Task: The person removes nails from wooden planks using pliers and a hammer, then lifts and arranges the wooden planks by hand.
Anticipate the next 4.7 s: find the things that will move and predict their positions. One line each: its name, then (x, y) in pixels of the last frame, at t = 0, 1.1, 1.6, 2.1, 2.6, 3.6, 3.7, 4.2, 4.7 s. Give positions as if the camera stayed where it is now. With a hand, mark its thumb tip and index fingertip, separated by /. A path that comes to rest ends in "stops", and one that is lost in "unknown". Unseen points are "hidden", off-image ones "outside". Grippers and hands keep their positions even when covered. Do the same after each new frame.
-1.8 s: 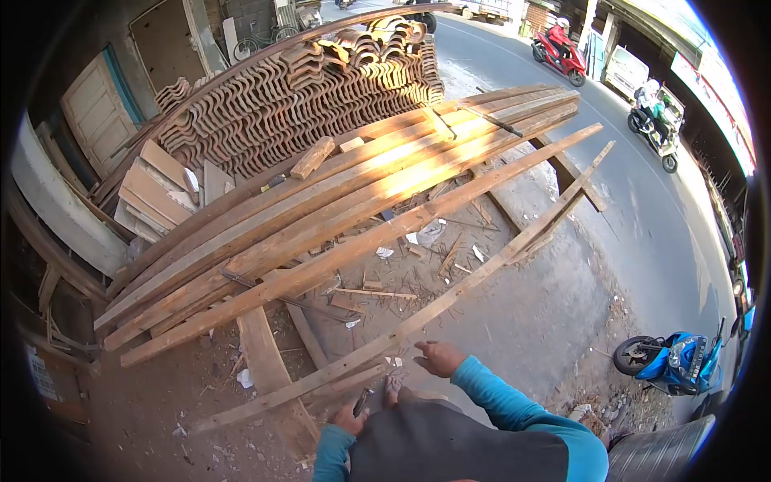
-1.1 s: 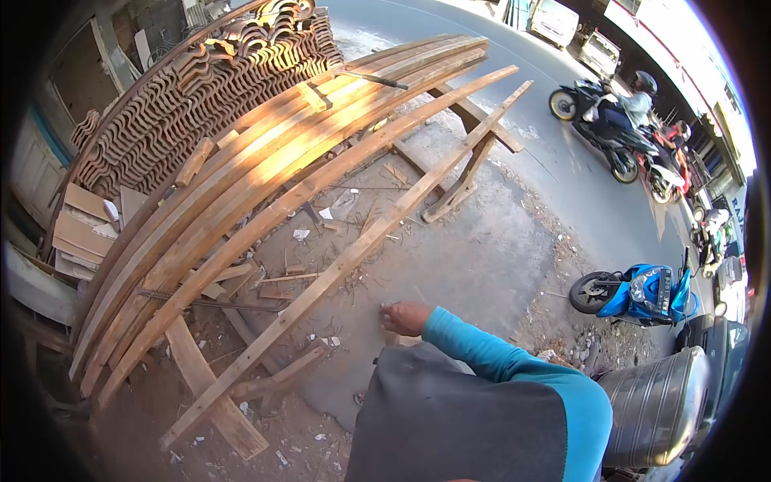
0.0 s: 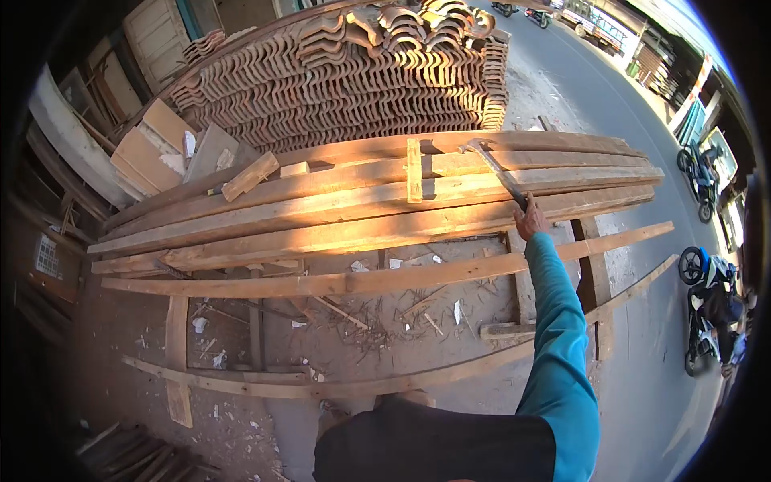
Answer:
black pincer pliers: hidden (258, 457) (259, 478) (223, 466) (194, 454) (181, 427) (177, 416) (134, 372) (118, 359)
claw hammer with dark handle: (500, 174) (310, 392) (141, 390) (169, 417) (199, 411) (212, 416) (206, 418) (155, 387) (157, 345)
left hand: (305, 437)/(304, 439) (264, 463)/(266, 465) outside outside (198, 457)/(200, 458) (184, 431)/(187, 433) (178, 417)/(180, 419) (127, 357)/(130, 358) (117, 353)/(121, 354)
right hand: (515, 212)/(531, 193) (291, 412)/(301, 414) (145, 433)/(151, 420) (166, 444)/(178, 442) (193, 428)/(207, 429) (204, 425)/(213, 435) (197, 427)/(207, 437) (147, 399)/(159, 410) (150, 362)/(160, 364)

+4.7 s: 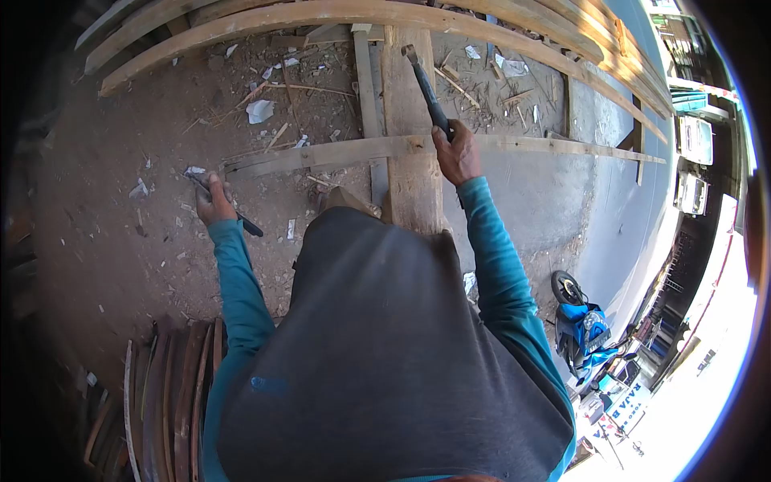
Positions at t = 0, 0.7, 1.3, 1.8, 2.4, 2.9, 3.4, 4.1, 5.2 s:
black pincer pliers: (210, 193) (213, 217) (452, 160) (500, 177) (480, 188) (476, 210) (488, 206) (466, 186) (448, 170)
claw hammer with dark handle: (430, 96) (415, 43) (419, 55) stops
long narrow wooden plank with nails: (512, 143) (512, 143) (530, 142) (555, 141) (557, 144) (555, 150) (477, 136) (485, 140) (471, 138)
left hand: (210, 176)/(215, 177) (220, 209)/(221, 203) (362, 173)/(358, 116) (266, 184)/(260, 152) (272, 184)/(267, 156) (314, 184)/(312, 162) (322, 152)/(328, 122) stops
right hand: (434, 128)/(444, 128) (416, 78)/(426, 54) (449, 197)/(457, 182) (489, 197)/(485, 198) (472, 212)/(470, 206) (467, 230)/(460, 226) (488, 232)/(479, 217) (475, 212)/(462, 198) (425, 178)/(419, 187)

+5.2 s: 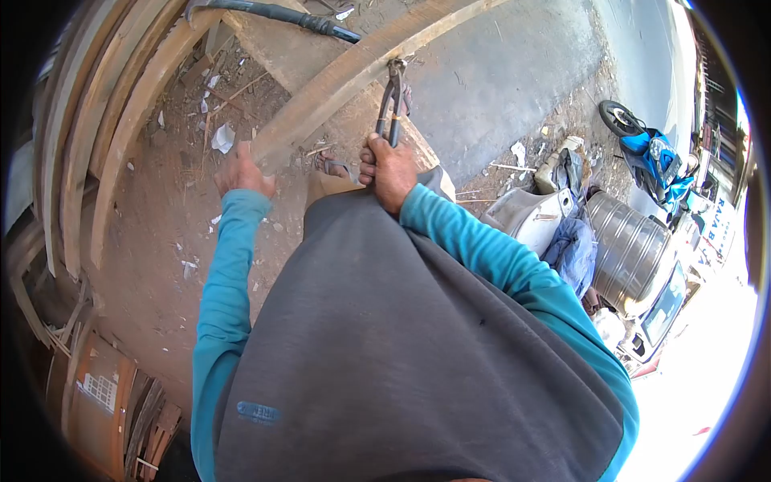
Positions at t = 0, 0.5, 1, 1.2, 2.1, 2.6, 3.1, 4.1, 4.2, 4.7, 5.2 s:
black pincer pliers: (390, 106) (422, 112) (413, 105) (401, 93) (386, 102) (416, 111) (448, 86) (458, 84) (455, 86) (454, 90) (449, 83)
long narrow wooden plank with nails: (416, 30) (424, 25) (427, 23) (424, 20) (419, 24) (423, 22) (432, 19) (426, 38) (424, 39) (420, 47) (417, 49)
left hand: (268, 176)/(247, 148) (266, 176)/(243, 143) (267, 177)/(249, 148) (265, 173)/(248, 144) (267, 174)/(249, 144) (268, 173)/(248, 145) (267, 176)/(247, 149) (287, 195)/(271, 163) stops
right hand: (370, 135)/(369, 149) (428, 131)/(413, 135) (416, 129)/(397, 132) (397, 116)/(395, 135) (369, 121)/(361, 138) (421, 127)/(404, 123) (458, 93)/(462, 110) (501, 108)/(486, 79) (501, 107)/(480, 73) (501, 104)/(469, 75) (498, 98)/(489, 75)

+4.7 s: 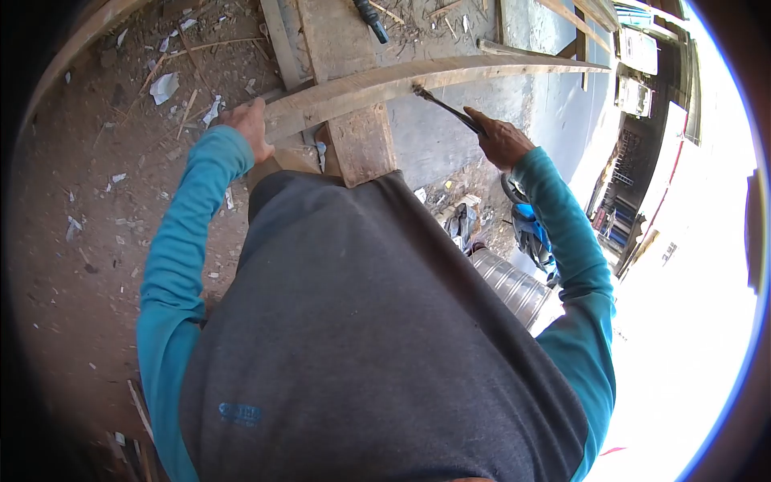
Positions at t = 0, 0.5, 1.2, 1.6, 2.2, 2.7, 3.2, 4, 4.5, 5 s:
black pincer pliers: (452, 111) (450, 104) (450, 117) (443, 114) (454, 117) (460, 104) (455, 96) (457, 87) (457, 84) (454, 79)
left hand: (265, 149)/(255, 111) (262, 146)/(254, 108) (263, 151)/(264, 119) (262, 155)/(264, 118) (261, 150)/(260, 113) (260, 150)/(254, 106) (255, 144)/(249, 110) (252, 137)/(263, 98) stops
right hand: (485, 132)/(467, 105) (486, 127)/(482, 110) (478, 123)/(481, 120) (471, 118)/(472, 112) (490, 136)/(491, 124) (497, 124)/(502, 118) (492, 110)/(496, 108) (496, 93)/(495, 90) (495, 87)/(494, 85) (490, 81)/(487, 76)

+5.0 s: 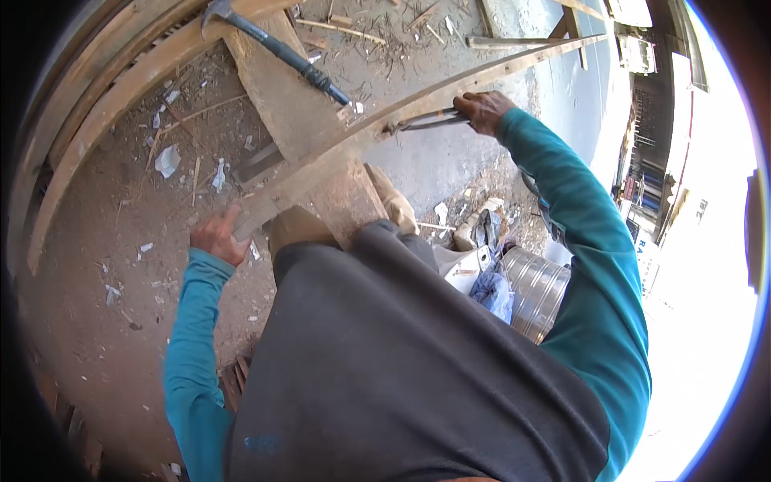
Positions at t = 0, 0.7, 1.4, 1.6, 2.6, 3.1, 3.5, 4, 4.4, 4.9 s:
black pincer pliers: (428, 120) (428, 125) (430, 123) (427, 121) (429, 197) (419, 189) (413, 195) (393, 189) (370, 187) (404, 197)
long narrow wooden plank with nails: (422, 104) (423, 109) (414, 105) (413, 104) (420, 120) (424, 119) (424, 121) (417, 119) (411, 121) (419, 119)
left hand: (243, 237)/(238, 205) (246, 233)/(239, 204) (242, 233)/(239, 200) (245, 237)/(240, 202) (246, 242)/(247, 209) (249, 239)/(251, 208) (251, 245)/(252, 204) (251, 250)/(249, 197) (250, 248)/(248, 198) (257, 246)/(250, 198)
right hand: (466, 113)/(462, 108) (470, 120)/(469, 114) (464, 118)/(462, 112) (465, 117)/(460, 111) (443, 222)/(434, 213) (440, 215)/(423, 201) (418, 218)/(408, 230) (381, 219)/(378, 232) (346, 205)/(338, 217) (411, 223)/(396, 213)

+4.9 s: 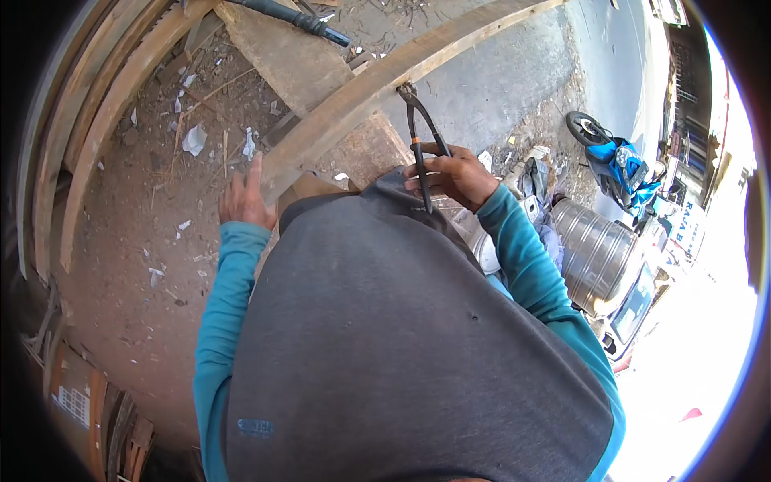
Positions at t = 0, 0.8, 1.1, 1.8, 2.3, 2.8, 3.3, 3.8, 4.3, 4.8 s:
black pincer pliers: (423, 133) (436, 126) (413, 124) (415, 137) (440, 140) (424, 132) (391, 128) (434, 134) (411, 132) (392, 134)
long narrow wooden plank with nails: (431, 49) (431, 49) (427, 52) (426, 54) (488, 29) (483, 27) (432, 51) stops
right hand: (432, 160)/(417, 153) (456, 145)/(430, 147) (412, 149)/(405, 172) (417, 158)/(402, 161) (445, 146)/(425, 152) (412, 156)/(410, 169) (369, 143)/(361, 156) (447, 143)/(427, 149) (403, 152)/(398, 170) (371, 159)/(364, 162)

